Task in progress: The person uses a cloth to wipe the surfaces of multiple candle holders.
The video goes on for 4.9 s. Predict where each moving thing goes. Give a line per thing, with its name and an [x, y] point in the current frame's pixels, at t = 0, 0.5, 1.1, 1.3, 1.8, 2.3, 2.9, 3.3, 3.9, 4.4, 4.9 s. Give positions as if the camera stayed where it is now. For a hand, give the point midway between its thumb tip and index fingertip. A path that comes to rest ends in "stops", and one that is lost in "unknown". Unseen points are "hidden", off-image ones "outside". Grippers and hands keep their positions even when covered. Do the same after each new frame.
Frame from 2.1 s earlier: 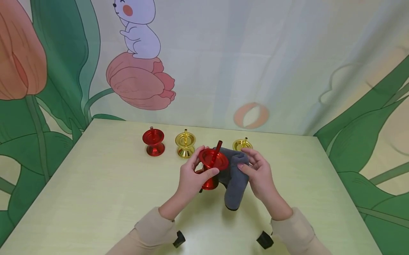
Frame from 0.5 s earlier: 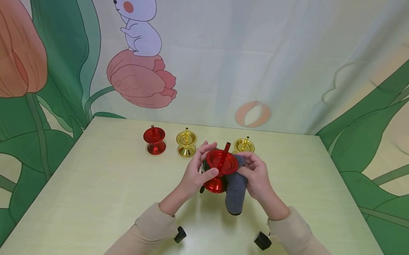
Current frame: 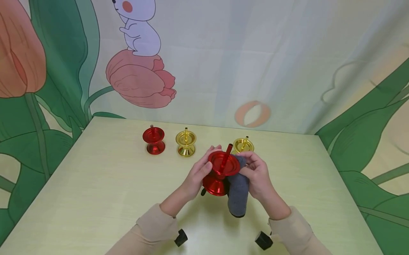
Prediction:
red candle holder: [221, 171] [223, 170] [222, 168] [223, 168] [225, 166] [222, 165] [227, 180] [225, 166] [214, 142] [216, 145] [215, 146]
gray cloth: [237, 184] [239, 183] [239, 181] [239, 182] [241, 181] [238, 179] [244, 189] [246, 187] [250, 185] stops
left hand: [217, 154] [214, 151] [216, 153] [219, 154] [216, 150] [221, 154] [227, 165] [225, 152] [215, 134] [216, 138] [215, 139]
right hand: [234, 159] [237, 159] [236, 158] [237, 158] [239, 157] [235, 158] [239, 166] [248, 165] [254, 165] stops

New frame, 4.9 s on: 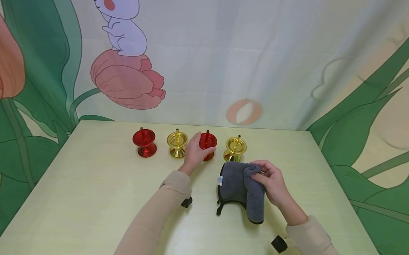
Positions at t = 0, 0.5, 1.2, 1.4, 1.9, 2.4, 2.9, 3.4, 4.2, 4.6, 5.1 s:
gold candle holder: [235, 149] [235, 149] [235, 149] [235, 149] [237, 149] [235, 153] [231, 163] [235, 171] [233, 172] [230, 173] [228, 171]
gray cloth: [243, 187] [246, 186] [254, 182] [256, 182] [257, 183] [262, 183] [263, 175] [258, 173] [251, 176] stops
left hand: [208, 139] [212, 131] [234, 139] [235, 143] [236, 145] [234, 148] [232, 156] [236, 165] [238, 163] [235, 163] [233, 164]
right hand: [247, 166] [249, 165] [259, 162] [261, 162] [262, 164] [267, 163] [267, 154] [256, 151] [251, 156] stops

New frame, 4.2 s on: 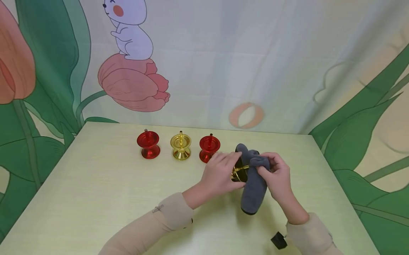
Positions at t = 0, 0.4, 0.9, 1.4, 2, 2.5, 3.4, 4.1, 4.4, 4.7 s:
gold candle holder: [237, 171] [234, 172] [232, 171] [232, 171] [226, 170] [223, 174] [224, 173] [223, 174] stops
gray cloth: [254, 178] [252, 178] [253, 179] [254, 174] [249, 174] [244, 183] [244, 190] [240, 192] stops
left hand: [240, 165] [237, 165] [236, 166] [235, 166] [231, 166] [228, 170] [227, 171] stops
right hand: [254, 158] [253, 158] [254, 156] [252, 152] [237, 166] [232, 174] [231, 169] [230, 167] [229, 171] [227, 170]

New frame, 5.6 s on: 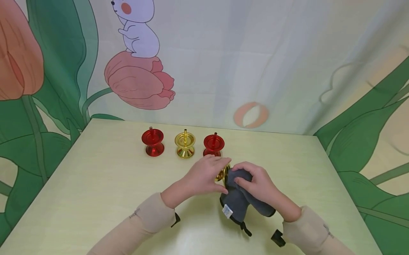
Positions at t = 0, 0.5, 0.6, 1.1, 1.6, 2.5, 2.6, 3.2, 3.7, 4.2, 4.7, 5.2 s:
gold candle holder: [223, 175] [221, 177] [220, 178] [221, 180] [217, 175] [220, 177] [221, 178] [221, 183] [221, 184] [220, 186] [221, 179] [220, 177]
gray cloth: [241, 195] [241, 197] [241, 198] [239, 197] [246, 184] [241, 191] stops
left hand: [227, 173] [225, 173] [225, 173] [225, 176] [220, 171] [225, 172] [226, 173] [224, 176] [224, 170] [223, 169] [221, 163] [225, 171]
right hand: [231, 171] [230, 173] [229, 175] [228, 171] [240, 159] [231, 165] stops

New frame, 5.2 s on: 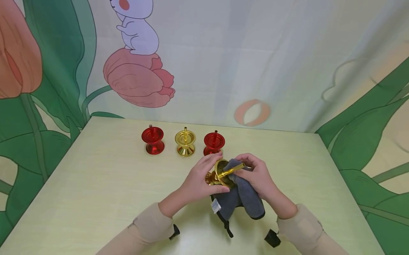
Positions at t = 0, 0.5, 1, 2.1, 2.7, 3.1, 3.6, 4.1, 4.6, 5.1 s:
gold candle holder: [220, 176] [220, 173] [218, 182] [219, 179] [219, 182] [209, 167] [209, 163] [210, 165] [216, 172] [218, 176]
gray cloth: [240, 191] [241, 187] [242, 191] [241, 191] [242, 173] [236, 173] [229, 181] [229, 183] [233, 188] [236, 191]
left hand: [225, 170] [222, 164] [221, 165] [224, 173] [222, 172] [211, 157] [209, 152] [210, 154] [215, 159] [216, 159]
right hand: [232, 163] [233, 160] [229, 164] [230, 163] [237, 153] [238, 158] [227, 168] [229, 164] stops

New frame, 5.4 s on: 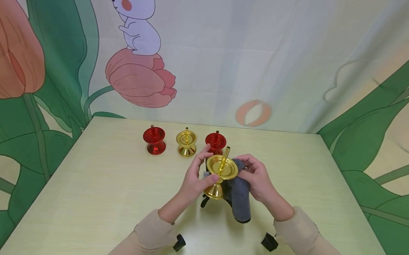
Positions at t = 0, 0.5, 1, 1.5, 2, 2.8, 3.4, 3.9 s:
gold candle holder: [220, 175] [222, 176] [224, 178] [225, 177] [225, 179] [229, 168] [226, 169] [227, 174]
gray cloth: [238, 191] [240, 191] [243, 193] [243, 191] [243, 194] [246, 186] [243, 187] [248, 188]
left hand: [215, 159] [217, 158] [218, 159] [216, 160] [221, 163] [224, 157] [225, 158] [226, 164]
right hand: [232, 164] [234, 164] [236, 166] [237, 165] [236, 166] [241, 162] [239, 164] [240, 166]

